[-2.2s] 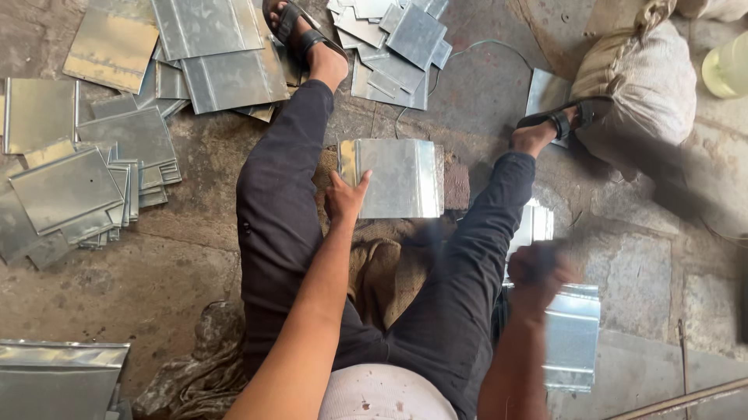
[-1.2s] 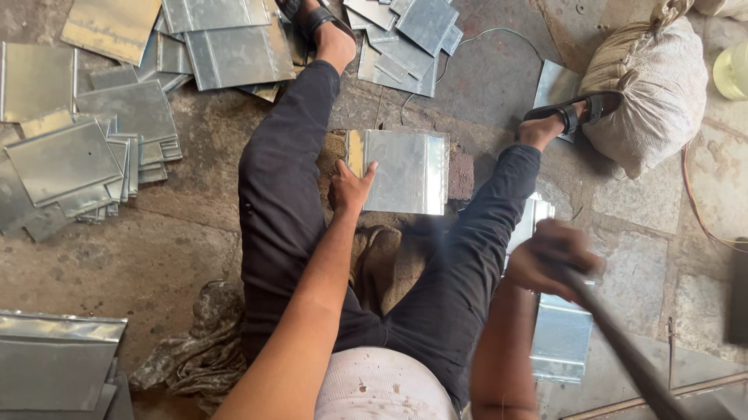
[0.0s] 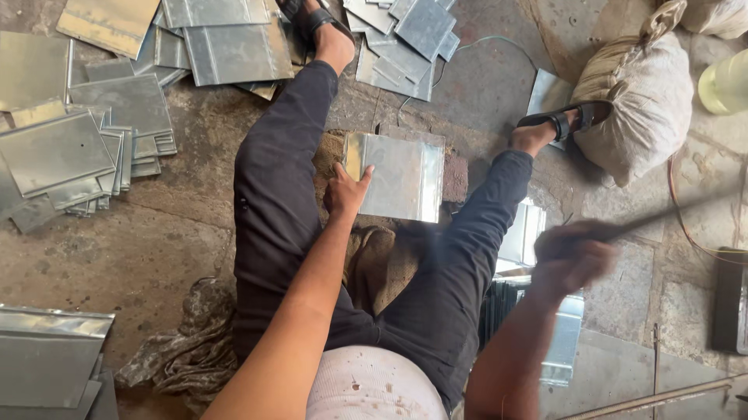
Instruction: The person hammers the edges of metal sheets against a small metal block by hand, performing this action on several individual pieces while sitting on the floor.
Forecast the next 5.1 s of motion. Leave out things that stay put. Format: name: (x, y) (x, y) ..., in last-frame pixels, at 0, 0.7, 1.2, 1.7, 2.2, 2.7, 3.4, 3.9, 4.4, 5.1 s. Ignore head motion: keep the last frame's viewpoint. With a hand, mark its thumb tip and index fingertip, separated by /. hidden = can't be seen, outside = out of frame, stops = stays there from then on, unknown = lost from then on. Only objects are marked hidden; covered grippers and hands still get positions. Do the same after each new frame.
metal hammer: (684, 208) (521, 123) (452, 154) (438, 182) (498, 199) (605, 232) (682, 249) (465, 186) (441, 214) (448, 209)
ridged metal sheet with yellowish edge: (394, 176) (390, 182) (389, 178) (387, 175) (391, 173) (391, 174) (390, 167) (388, 163) stops
left hand: (372, 169)/(340, 168) (367, 171)/(335, 166) (368, 168)/(335, 170) (366, 170)/(334, 171) (366, 174)/(337, 170) (369, 178)/(338, 170) (366, 188)/(330, 169) (365, 179)/(335, 167) (361, 179)/(335, 172) (360, 174)/(329, 163)
right hand: (604, 242)/(594, 239) (507, 195)/(491, 203) (455, 199)/(445, 213) (438, 224)/(432, 231) (467, 244)/(457, 249) (529, 285)/(508, 271) (579, 299)/(569, 266) (461, 234)/(452, 245) (447, 247)/(441, 254) (452, 246)/(446, 244)

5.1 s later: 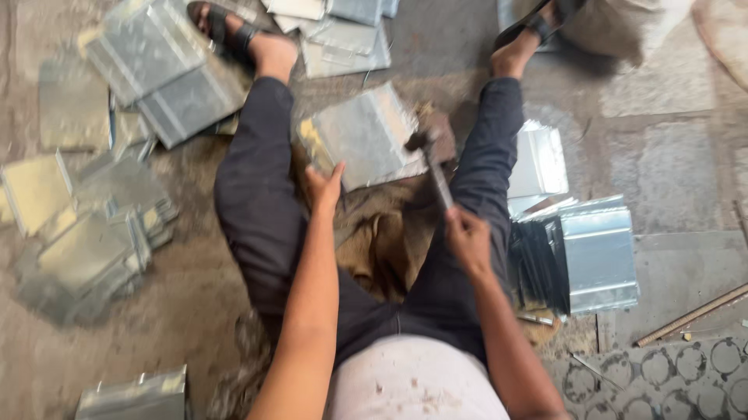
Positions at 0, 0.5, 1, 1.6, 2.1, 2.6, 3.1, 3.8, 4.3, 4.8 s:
metal hammer: (434, 170) (424, 181) (435, 161) (437, 143) (448, 163) (445, 169) (447, 165) (452, 169) (438, 161) (402, 182)
ridged metal sheet with yellowish edge: (363, 138) (361, 139) (381, 161) (373, 167) (372, 146) (370, 154) (343, 141) (368, 151) (372, 146) (374, 140)
left hand: (344, 163)/(314, 162) (343, 168)/(317, 169) (356, 179)/(327, 173) (348, 181)/(322, 179) (360, 190)/(334, 192) (353, 175)/(308, 135) (314, 155)/(307, 163) (349, 163)/(306, 139) (355, 161)/(315, 156) (354, 152)/(320, 150)
right hand: (449, 208)/(444, 207) (440, 215)/(437, 217) (438, 194)/(437, 194) (450, 178)/(442, 183) (436, 196)/(438, 202) (433, 200)/(438, 203) (432, 201)/(438, 204) (443, 198)/(442, 196) (433, 205)/(434, 204) (415, 213)/(420, 228)

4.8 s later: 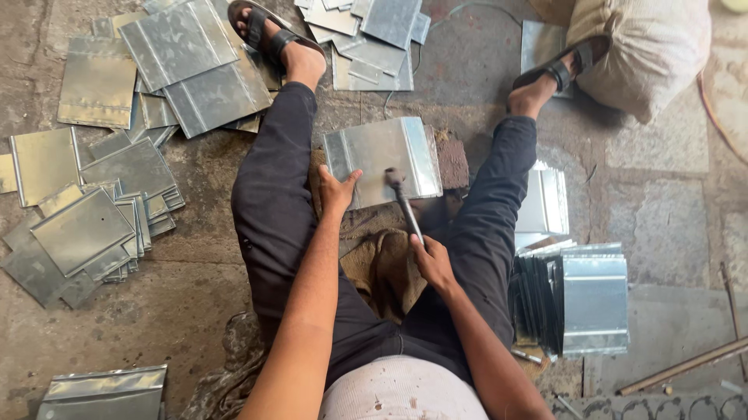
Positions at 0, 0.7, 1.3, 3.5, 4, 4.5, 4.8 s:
metal hammer: (404, 205) (450, 219) (687, 332) (684, 250) (526, 118) (434, 178) (593, 92)
ridged metal sheet with yellowish edge: (381, 162) (382, 162) (382, 165) (382, 168) (388, 176) (389, 177) (396, 177)
left hand: (360, 171)/(328, 165) (358, 169)/(327, 162) (363, 170)/(329, 169) (361, 172)/(325, 172) (367, 178)/(328, 174) (372, 179)/(334, 178) (372, 181)/(338, 180)
right hand: (413, 237)/(416, 252) (486, 253)/(472, 249) (639, 328)/(601, 276) (603, 242)/(575, 207) (508, 201)/(496, 210) (465, 214)/(467, 217) (549, 198)/(535, 196)

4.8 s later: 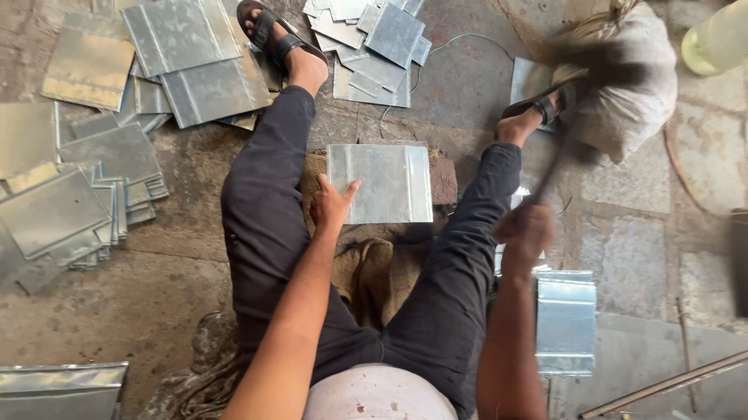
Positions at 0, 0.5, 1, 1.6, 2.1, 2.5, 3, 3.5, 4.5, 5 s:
metal hammer: (575, 123) (421, 182) (517, 158) (444, 178) (568, 167) (446, 162) (446, 171) (470, 168) (482, 204) (531, 220)
ridged metal sheet with yellowish edge: (380, 183) (371, 185) (377, 184) (375, 173) (373, 173) (375, 175) (372, 171) (374, 162) stops
left hand: (357, 184)/(322, 181) (354, 182)/(324, 182) (354, 181)/(323, 181) (354, 173)/(324, 173) (354, 179)/(316, 168) (354, 178)/(319, 167) (351, 174)/(314, 163) (353, 174)/(324, 164) stops
right hand: (530, 213)/(516, 212) (442, 218)/(435, 227) (465, 207)/(455, 212) (441, 221)/(435, 234) (517, 219)/(494, 214) (449, 205)/(443, 217) (451, 219)/(453, 218) (461, 225)/(453, 225) (459, 249)/(454, 250) (480, 255)/(472, 254)

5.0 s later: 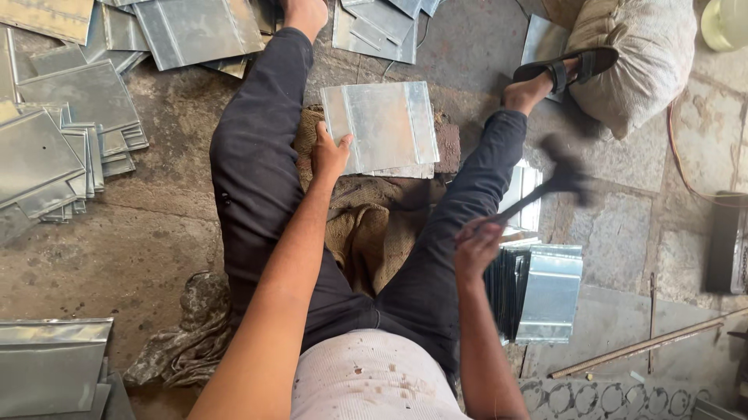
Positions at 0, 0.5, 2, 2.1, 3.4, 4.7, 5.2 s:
metal hammer: (540, 190) (483, 181) (482, 127) (497, 133) (456, 176) (446, 168) (453, 167)
ridged metal sheet with yellowish edge: (380, 127) (378, 127) (368, 128) (368, 127) outside outside outside
left hand: (349, 137)/(324, 124) (347, 139)/(322, 124) (325, 133)/(309, 119) (324, 132)/(308, 119) (199, 43)/(159, 35) outside (503, 180)/(512, 141)
right hand: (484, 225)/(475, 222) (460, 221)/(457, 226) (468, 179)/(461, 185) (470, 188)/(462, 194) (430, 213)/(434, 212) (422, 202)/(421, 197) (423, 197)/(422, 192)

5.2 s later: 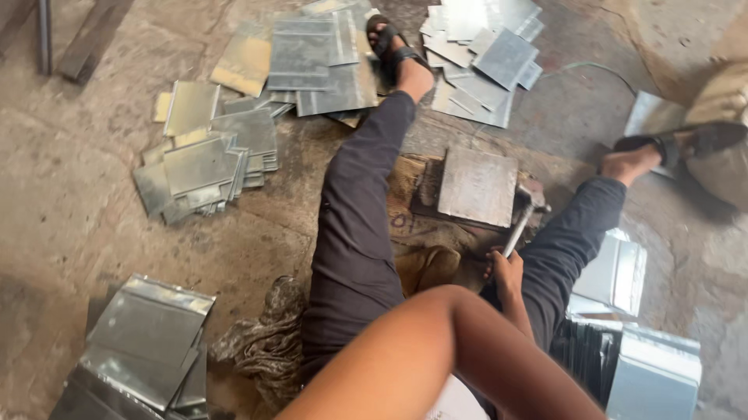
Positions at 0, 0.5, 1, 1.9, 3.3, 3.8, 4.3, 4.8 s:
metal hammer: (524, 222) (508, 229) (524, 233) (524, 233) (492, 221) (502, 226) (513, 231) (525, 237)
ridged silver metal sheet: (654, 379) (654, 379) (663, 383) (549, 215) (425, 198) (464, 165) (439, 215) (446, 195)
left hand: (552, 217)/(566, 185) (465, 249)/(464, 240) (426, 237)/(425, 229) (437, 233)/(432, 222) (426, 158)/(415, 152) (435, 90)/(427, 83) (444, 144)/(419, 139) (418, 185)/(396, 177)
right hand: (491, 250)/(491, 246) (483, 259)/(497, 253) (595, 319)/(634, 326) (574, 276)/(573, 253) (528, 222)/(542, 219) unknown

